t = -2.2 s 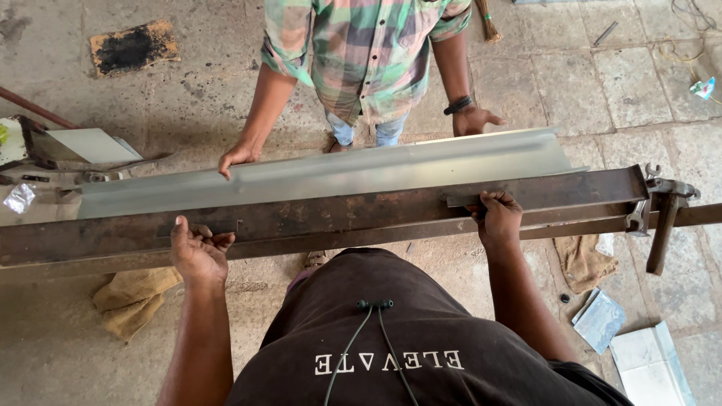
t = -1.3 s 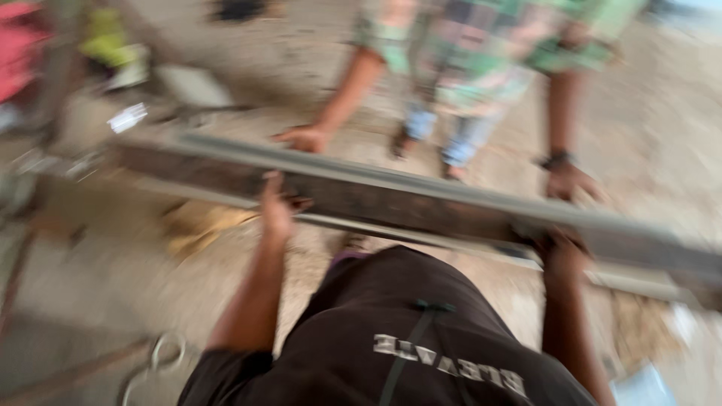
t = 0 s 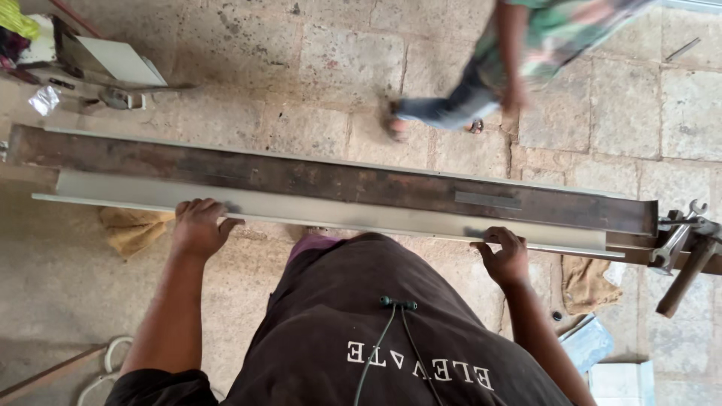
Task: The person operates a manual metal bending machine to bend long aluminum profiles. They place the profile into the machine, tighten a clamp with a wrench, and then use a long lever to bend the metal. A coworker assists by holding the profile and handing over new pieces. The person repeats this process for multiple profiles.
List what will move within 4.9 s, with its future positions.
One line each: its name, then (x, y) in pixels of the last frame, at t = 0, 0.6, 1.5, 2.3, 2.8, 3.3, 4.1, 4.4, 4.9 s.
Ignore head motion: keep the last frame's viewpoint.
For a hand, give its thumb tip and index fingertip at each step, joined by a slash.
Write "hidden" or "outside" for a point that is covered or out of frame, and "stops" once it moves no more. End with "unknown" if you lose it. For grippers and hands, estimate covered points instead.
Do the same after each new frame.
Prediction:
long silver sheet-metal profile: (329, 212) (304, 227) (161, 254) (27, 200) stops
rusty bending bar with square-tube lever handles: hidden hidden outside outside (39, 218) (40, 236) outside outside (4, 196)
left hand: (240, 222)/(224, 214) (245, 210)/(232, 201) (141, 323)/(140, 310) outside outside outside outside outside outside
right hand: (472, 244)/(487, 233) (479, 228)/(488, 222) (224, 209)/(215, 196) outside outside outside outside outside outside

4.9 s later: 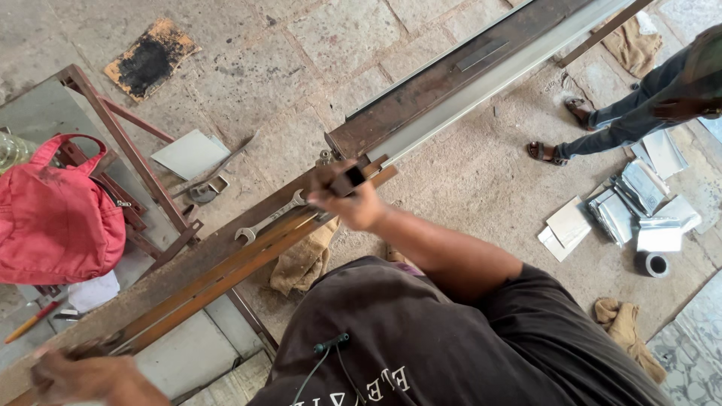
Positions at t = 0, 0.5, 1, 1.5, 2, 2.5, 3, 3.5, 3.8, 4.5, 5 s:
rusty bending bar with square-tube lever handles: (186, 299) (197, 300) (299, 220) (432, 142) (557, 69) (570, 64) (568, 71) (577, 72) (577, 73) (551, 52) (552, 50)
metal clamp nut: (326, 158) (326, 158) (326, 158) (326, 158) (326, 158) (326, 158) (326, 158) (326, 158) (326, 158) (272, 192) (279, 193)
left hand: (38, 351)/(49, 348) (188, 267)/(196, 266) (302, 181)/(308, 182) (236, 291)/(201, 298) (399, 204)/(378, 157) (395, 235)/(394, 213) (295, 237)/(294, 236) (236, 191)/(223, 183) (258, 179)/(255, 180) (282, 200)/(271, 179) (278, 192)/(272, 174)
right hand: (308, 197)/(328, 204) (442, 121)/(455, 129) (580, 34)/(583, 43) (553, 19)/(556, 16) (529, 70)/(526, 29) (473, 69)/(478, 86) (472, 65)/(479, 82) (499, 96)/(504, 104) (495, 85)/(505, 91) (483, 71)/(493, 90) (482, 70)/(496, 88)

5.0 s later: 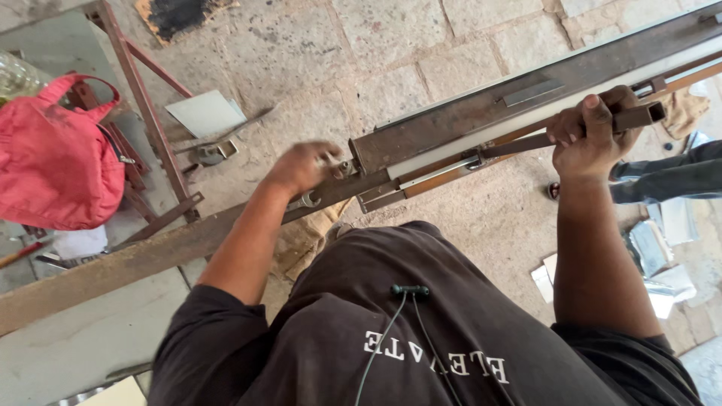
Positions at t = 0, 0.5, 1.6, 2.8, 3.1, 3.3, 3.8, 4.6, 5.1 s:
rusty bending bar with square-tube lever handles: (652, 88) (654, 90) (638, 84) (662, 84) (670, 88) (667, 93) (633, 77) (667, 78) (659, 81)
left hand: (338, 166)/(335, 147) (327, 147)/(317, 139) (329, 150)/(322, 145) (339, 156)/(325, 139) (334, 147)/(324, 138) (336, 153)/(326, 141) (342, 171)/(327, 160) (319, 210)/(297, 186) (358, 171)/(338, 156)
right hand: (594, 95)/(599, 115) (597, 93)/(607, 106) (585, 97)/(592, 109) (584, 93)/(599, 101) (576, 95)/(588, 111) (577, 95)/(587, 110) (513, 125)/(517, 117) (474, 143)/(503, 119) (472, 134)/(488, 116)

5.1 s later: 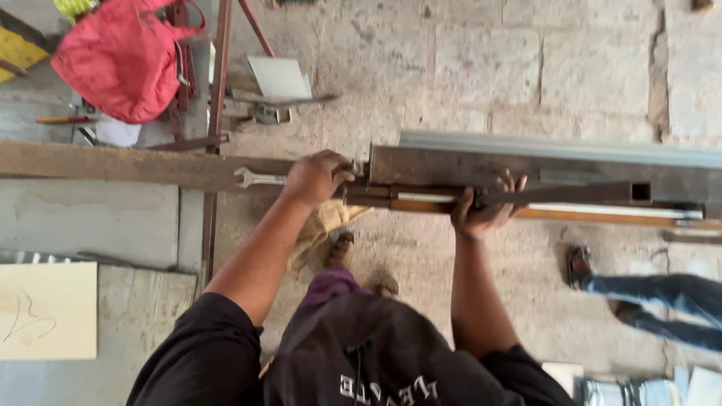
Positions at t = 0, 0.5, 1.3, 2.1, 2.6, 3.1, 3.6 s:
rusty bending bar with square-tube lever handles: (683, 217) (706, 227) (699, 232) (692, 237) (691, 222) (690, 226) (694, 231)
silver double open-ended wrench: (274, 179) (274, 179) (282, 186) (264, 121) (322, 187) (371, 138) (324, 191)
left hand: (355, 182)/(344, 162) (336, 156)/(328, 135) (300, 188)/(292, 154) (277, 129)/(276, 125) (326, 179)/(319, 181) (378, 131)/(379, 129) (326, 184)/(318, 185)

